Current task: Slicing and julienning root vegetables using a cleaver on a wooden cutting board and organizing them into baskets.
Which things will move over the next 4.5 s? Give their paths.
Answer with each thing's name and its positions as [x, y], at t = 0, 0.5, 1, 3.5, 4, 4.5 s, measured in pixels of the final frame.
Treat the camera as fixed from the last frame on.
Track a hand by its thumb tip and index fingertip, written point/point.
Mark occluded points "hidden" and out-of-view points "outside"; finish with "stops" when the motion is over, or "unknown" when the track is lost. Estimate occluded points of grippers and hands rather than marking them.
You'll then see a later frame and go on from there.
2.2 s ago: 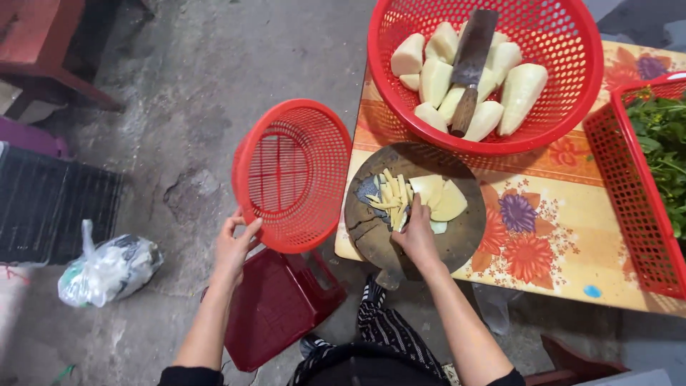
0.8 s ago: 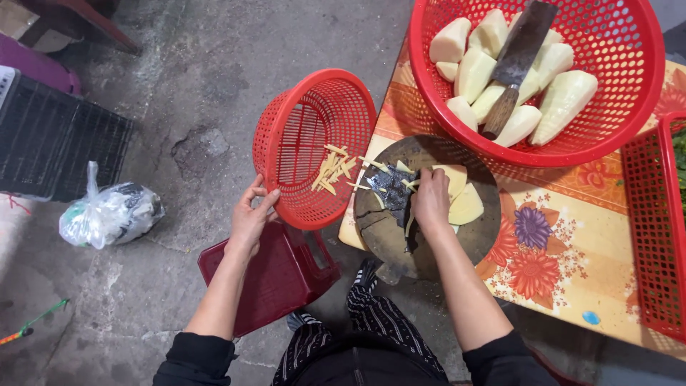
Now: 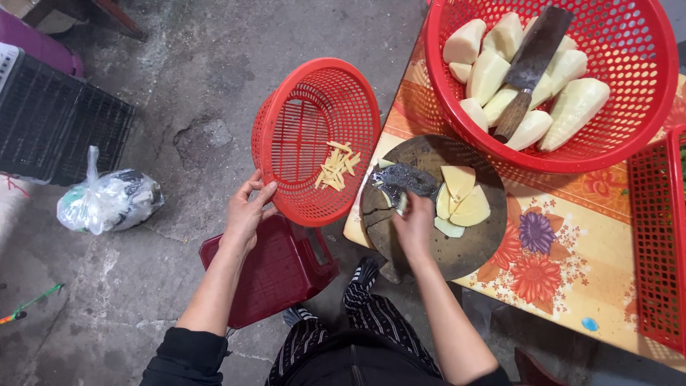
small round red plastic colander: [316, 143] [311, 146] [244, 157] [606, 264] stops
cleaver with wooden handle: [533, 68] [533, 68] [533, 68] [533, 68] [527, 85] [564, 65]
left hand: [275, 183]/[268, 189] [269, 187]/[262, 195] [178, 241]/[183, 235] [306, 291]/[274, 271] unknown
right hand: [394, 216]/[407, 194] [355, 179]/[351, 161] [476, 240]/[480, 222] [482, 282]/[476, 263] [517, 123]/[541, 108] [547, 115]/[596, 94]

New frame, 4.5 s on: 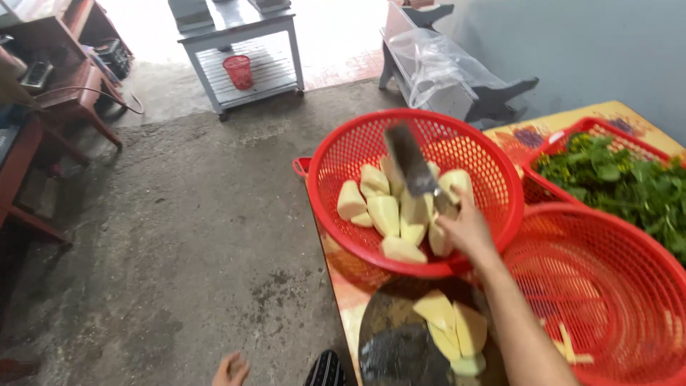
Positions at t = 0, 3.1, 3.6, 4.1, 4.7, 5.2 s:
cleaver with wooden handle: [416, 174] hidden outside outside outside outside
stack of pale yellow vegetable slices: [452, 327] [465, 325] [461, 339] [451, 339] [440, 346] [438, 347]
left hand: [250, 355]/[243, 351] [482, 327]/[497, 313] [462, 338]/[494, 326] [452, 347]/[463, 311] [419, 355]/[432, 327] [421, 361]/[428, 331]

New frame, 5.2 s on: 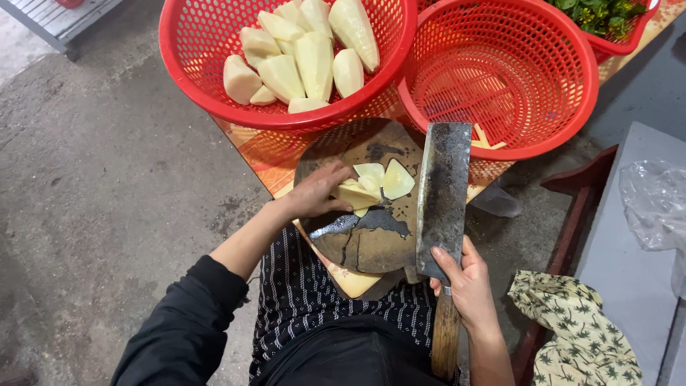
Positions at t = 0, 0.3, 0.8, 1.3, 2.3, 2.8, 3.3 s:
cleaver with wooden handle: [444, 225] [439, 226] [438, 224] [439, 221] hidden hidden [429, 215]
stack of pale yellow vegetable slices: [362, 191] [364, 187] [370, 176] [369, 183] [380, 184] [374, 190] [341, 197]
left hand: [354, 212]/[354, 183] [360, 210]/[354, 183] [364, 196]/[373, 157] [361, 201]/[362, 166] [374, 204]/[395, 170] [363, 212]/[376, 178] [340, 211]/[353, 174]

